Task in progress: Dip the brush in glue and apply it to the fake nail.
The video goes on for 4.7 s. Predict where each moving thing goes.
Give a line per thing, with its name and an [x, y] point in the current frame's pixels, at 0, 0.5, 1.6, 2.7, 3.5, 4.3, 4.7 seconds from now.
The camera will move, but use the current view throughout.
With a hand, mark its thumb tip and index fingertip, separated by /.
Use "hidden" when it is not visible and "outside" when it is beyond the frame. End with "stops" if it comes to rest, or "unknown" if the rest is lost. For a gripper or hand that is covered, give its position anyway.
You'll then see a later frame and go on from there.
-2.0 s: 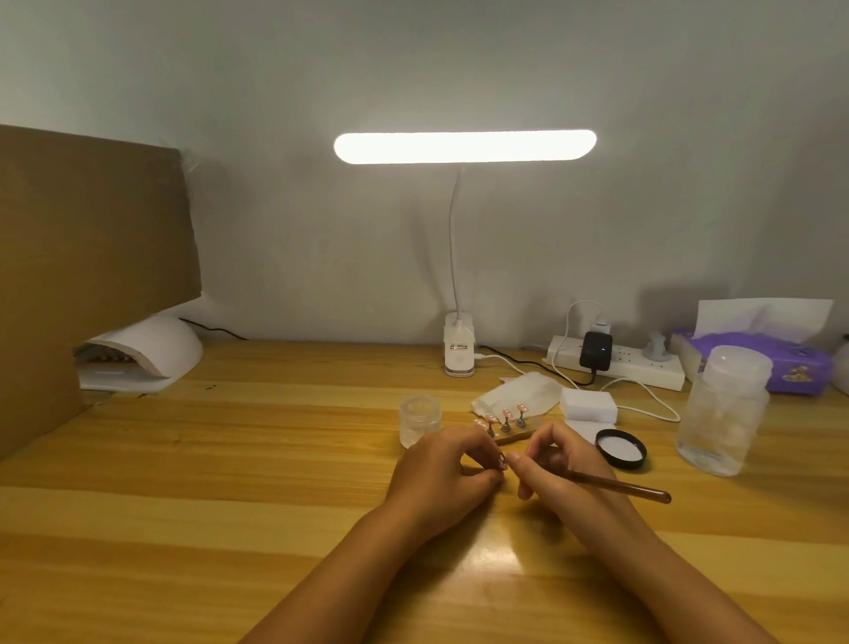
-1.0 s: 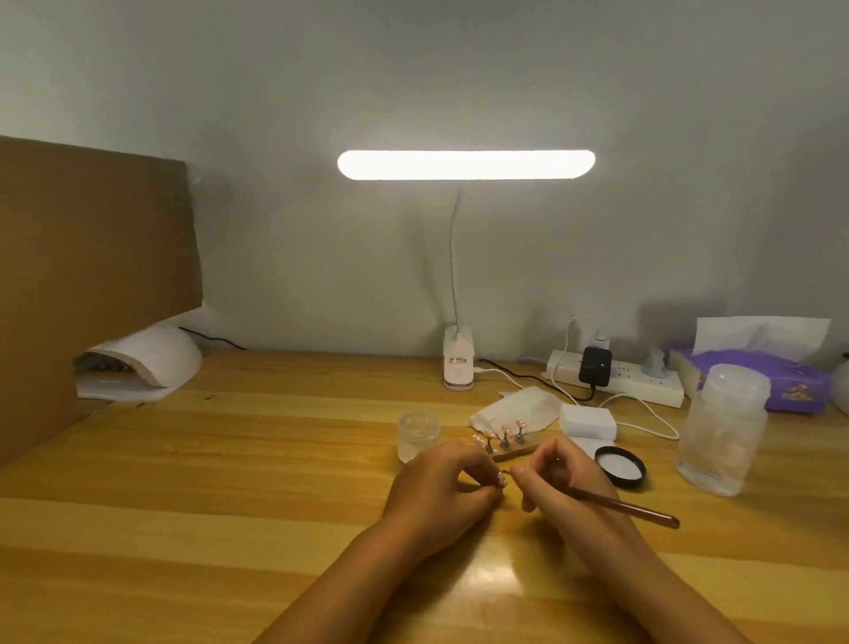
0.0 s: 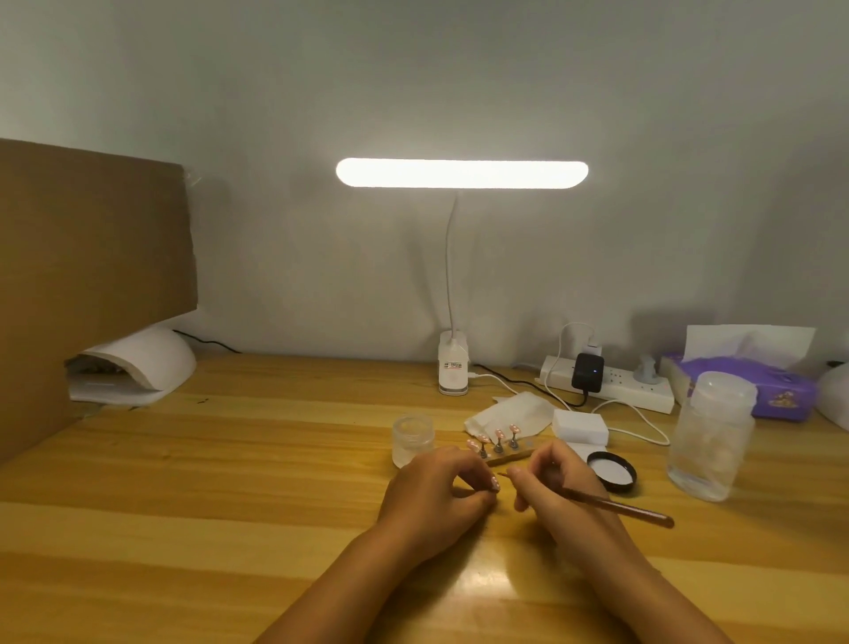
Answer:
brown nail brush: [590, 499] [594, 495] [583, 488] [599, 487] [587, 493] [589, 497] [609, 496]
right hand: [506, 470]/[518, 481] [506, 468]/[518, 480] [505, 478]/[519, 494] [521, 472]/[532, 485] [518, 477]/[529, 488] [517, 472]/[528, 486] [528, 443]/[539, 460]

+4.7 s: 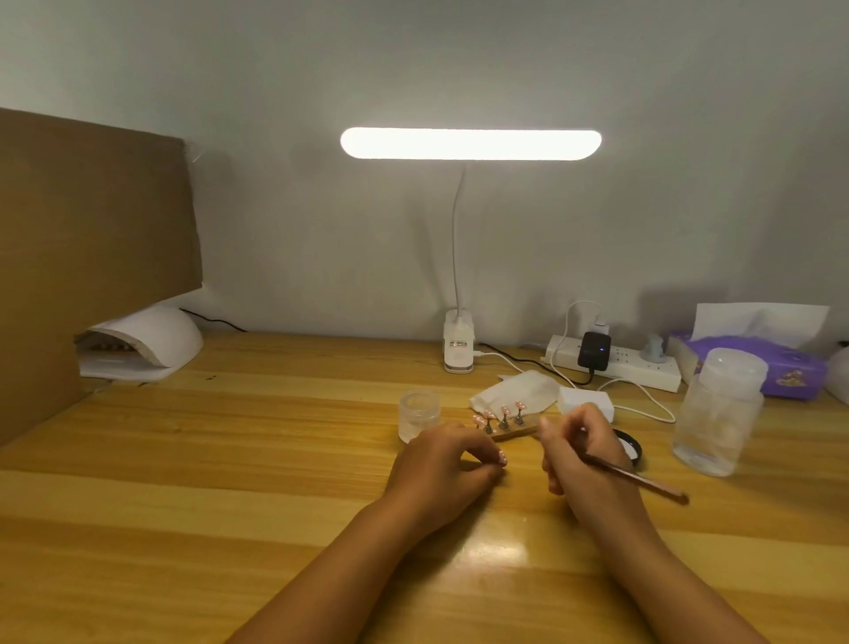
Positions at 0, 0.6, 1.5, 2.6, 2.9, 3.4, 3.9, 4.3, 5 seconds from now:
brown nail brush: [614, 469] [553, 496] [591, 464] [610, 472] [602, 464] [563, 475] [593, 469] [597, 477] [598, 460]
small frosted glue jar: [419, 414] [419, 414] [419, 414] [407, 399] [418, 415] [492, 436] [503, 452] [509, 453] [524, 466]
black jar lid: [629, 449] [629, 449] hidden [611, 444] [601, 427] [534, 442] [525, 433] [523, 425] [555, 472]
fake nail on metal holder: [503, 458] [507, 448] [570, 423] [546, 428] stops
left hand: [505, 464]/[508, 457] [513, 460]/[502, 439] [478, 446]/[477, 419] [452, 433]/[451, 408] [439, 425]/[399, 403] [513, 469]/[485, 412] [539, 483]/[498, 422] [545, 472]/[504, 438] [556, 493]/[523, 432]
right hand: [534, 418]/[545, 435] [499, 457]/[508, 428] [554, 428]/[570, 402] [586, 445]/[624, 419] [577, 437]/[619, 400] [494, 467]/[530, 408] [525, 442]/[519, 412] [524, 431]/[519, 407] [544, 423]/[534, 438]

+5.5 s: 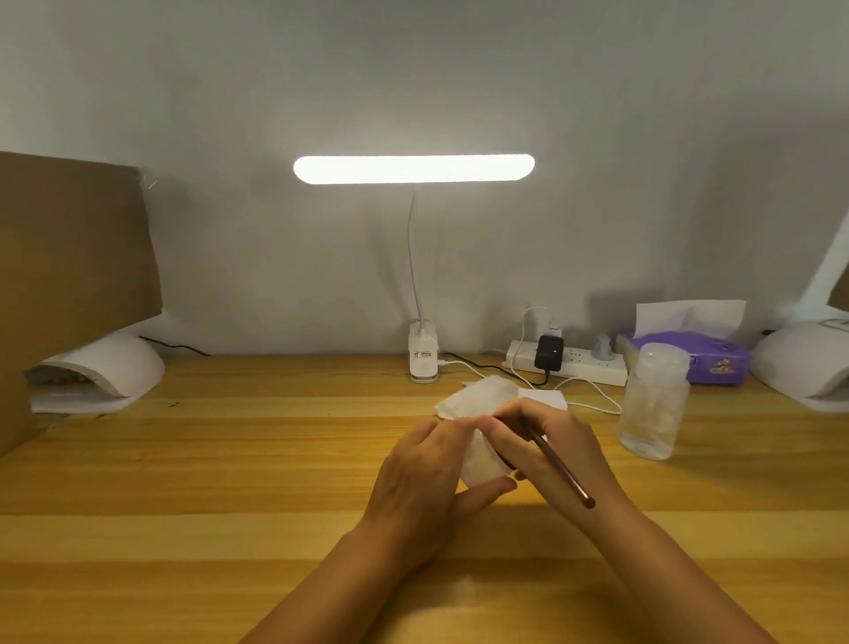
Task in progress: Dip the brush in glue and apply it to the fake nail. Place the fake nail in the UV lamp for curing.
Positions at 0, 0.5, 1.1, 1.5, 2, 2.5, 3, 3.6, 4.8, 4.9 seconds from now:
brown nail brush: [557, 462] [539, 451] [571, 424] [572, 433] [519, 414] stops
small frosted glue jar: [483, 459] [479, 462] [474, 436] [384, 428] [385, 429] [385, 429] [385, 429] [385, 429] hidden hidden
black jar lid: [509, 459] [498, 455] [495, 425] [385, 406] [385, 408] [385, 408] [385, 408] [385, 408] hidden hidden
wooden stand with fake nails: [475, 446] [475, 446] [475, 446] [475, 446] [475, 446] [477, 451] [606, 452] [830, 429] outside outside
fake nail on metal holder: [504, 428] [504, 428] [504, 428] [504, 428] [504, 428] [504, 427] [635, 424] [831, 398] hidden hidden
left hand: [518, 480]/[486, 426] [512, 480]/[476, 434] [503, 456]/[467, 405] [401, 414]/[372, 401] [435, 438]/[430, 417] [451, 440]/[445, 424] [632, 485]/[613, 457] outside [848, 381]/[845, 410] outside
right hand: [486, 422]/[486, 429] [486, 420]/[489, 435] [527, 380]/[511, 421] [551, 415]/[527, 387] [521, 402]/[494, 378] [435, 456]/[519, 400] [594, 490]/[648, 385] [818, 477]/[845, 466] outside outside

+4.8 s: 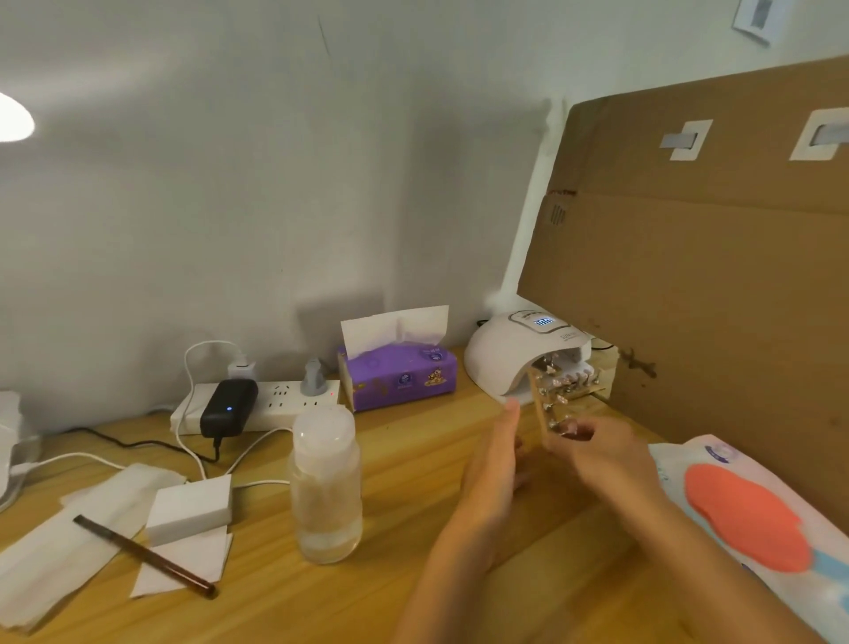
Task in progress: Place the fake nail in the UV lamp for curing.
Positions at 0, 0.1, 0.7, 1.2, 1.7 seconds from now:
wooden stand with fake nails: [550, 405] [559, 403] [550, 388] [542, 374] [541, 375]
left hand: [517, 401]/[521, 419] [520, 411]/[526, 425] [529, 442]/[521, 430] [531, 451]/[536, 447] [537, 456]/[542, 454]
right hand: [537, 436]/[551, 445] [551, 427]/[569, 439] [550, 405]/[566, 414] [538, 385]/[561, 367] [545, 399]/[548, 392]

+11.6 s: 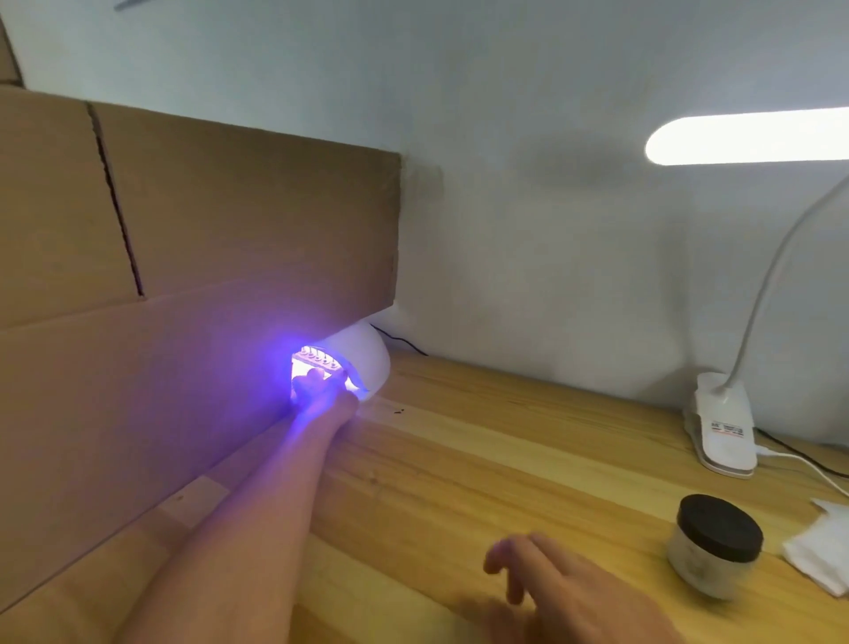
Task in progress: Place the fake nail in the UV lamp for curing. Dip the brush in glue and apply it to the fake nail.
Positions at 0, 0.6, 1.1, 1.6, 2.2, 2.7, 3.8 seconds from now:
small frosted glue jar: [710, 560] [710, 560] [710, 560] [710, 560] [710, 560] [710, 560] [775, 602]
black jar lid: [719, 526] [719, 526] [719, 526] [719, 526] [719, 526] [719, 526] [816, 586]
wooden stand with fake nails: hidden [307, 368] [305, 369] [359, 444] outside stops

